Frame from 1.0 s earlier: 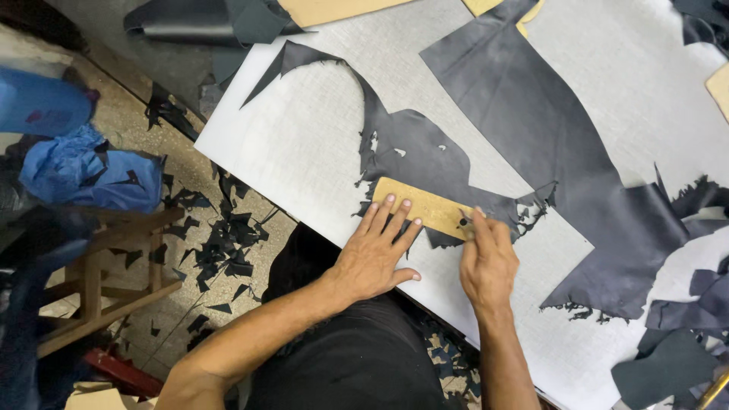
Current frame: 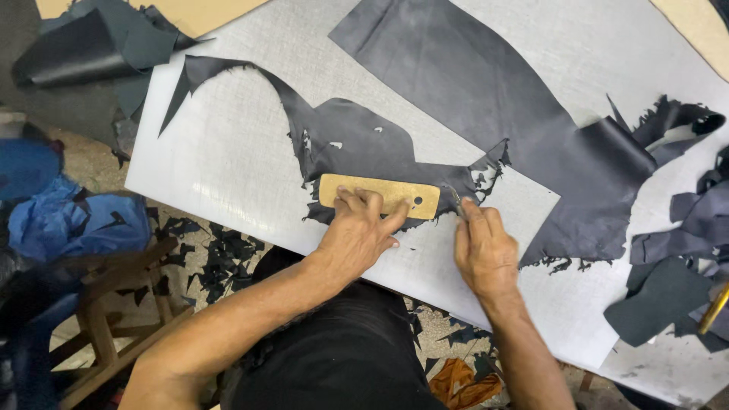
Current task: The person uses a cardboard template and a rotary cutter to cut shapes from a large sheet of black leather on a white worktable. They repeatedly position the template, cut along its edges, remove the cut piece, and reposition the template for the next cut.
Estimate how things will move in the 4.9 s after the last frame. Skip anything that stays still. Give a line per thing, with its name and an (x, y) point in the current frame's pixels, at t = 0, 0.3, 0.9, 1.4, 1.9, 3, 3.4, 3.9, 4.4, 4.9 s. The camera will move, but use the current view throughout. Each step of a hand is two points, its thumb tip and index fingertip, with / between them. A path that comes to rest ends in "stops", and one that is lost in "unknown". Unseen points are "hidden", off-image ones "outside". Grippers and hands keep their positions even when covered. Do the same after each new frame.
small tan cardboard template with hole: (379, 197) (377, 194) (370, 194) (375, 197) (377, 196) (248, 3) outside (245, 28) (245, 28) (259, 29)
slim metal cutting knife: (457, 202) (444, 211) (357, 234) (336, 215) hidden (408, 219) (625, 258) (441, 181) (502, 210) (478, 223)
ragged black leather remnant: (359, 148) (359, 148) (359, 148) (359, 148) (359, 148) (359, 148) (360, 145) (360, 140) (368, 168) (360, 184)
rectangular black leather strip: hidden hidden hidden hidden hidden (373, 195) (595, 244) (665, 240) stops
left hand: (393, 242)/(399, 197) (395, 229)/(421, 191) (400, 192)/(418, 197) (408, 202)/(411, 201) (384, 204)/(422, 200) (307, 121)/(297, 87) (303, 117)/(291, 94) (308, 112)/(294, 111) (315, 168)/(293, 154) (285, 101)/(263, 40)
right hand: (461, 221)/(462, 201) (441, 216)/(448, 201) (353, 240)/(362, 231) (333, 215)/(337, 207) (363, 232)/(353, 215) (406, 217)/(415, 219) (604, 261)/(608, 271) (445, 184)/(453, 181) (495, 207)/(512, 205) (480, 224)/(482, 223)

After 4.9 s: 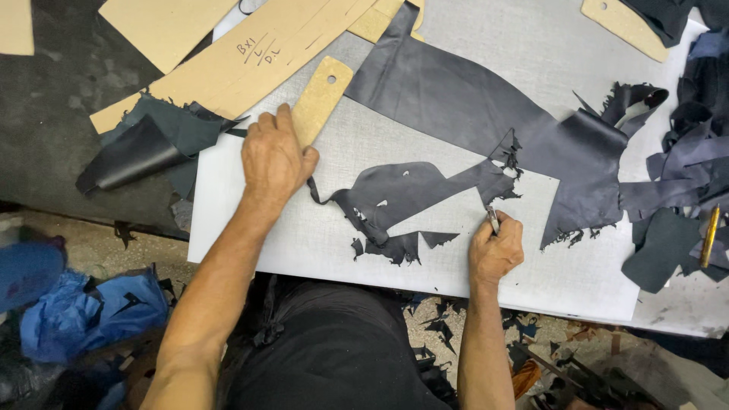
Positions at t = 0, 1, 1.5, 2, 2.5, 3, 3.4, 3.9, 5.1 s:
small tan cardboard template with hole: (316, 105) (389, 188) (396, 191) (399, 187) (400, 187) (402, 189) (402, 187) (266, 94) (266, 94)
slim metal cutting knife: (492, 219) (396, 178) (434, 180) (447, 193) (445, 228) (462, 219) (475, 211) (378, 193) (513, 251)
ragged black leather remnant: (396, 196) (396, 196) (396, 196) (396, 196) (396, 196) (396, 196) (396, 196) (396, 196) (384, 228)
rectangular black leather strip: hidden hidden hidden hidden hidden hidden hidden (412, 192) (490, 242)
left hand: (309, 152)/(284, 106) (412, 262)/(399, 205) (406, 259)/(391, 205) (403, 250)/(394, 198) (383, 192)/(394, 188) (385, 191)/(401, 183) (380, 189)/(403, 177) (360, 181)/(358, 163) (347, 183)/(338, 175)
right hand: (494, 219)/(496, 217) (418, 191)/(409, 174) (458, 196)/(440, 175) (446, 203)/(449, 193) (455, 240)/(451, 230) (396, 221)/(380, 202) (491, 220)/(486, 211) (377, 210)/(382, 197) (512, 260)/(516, 257)

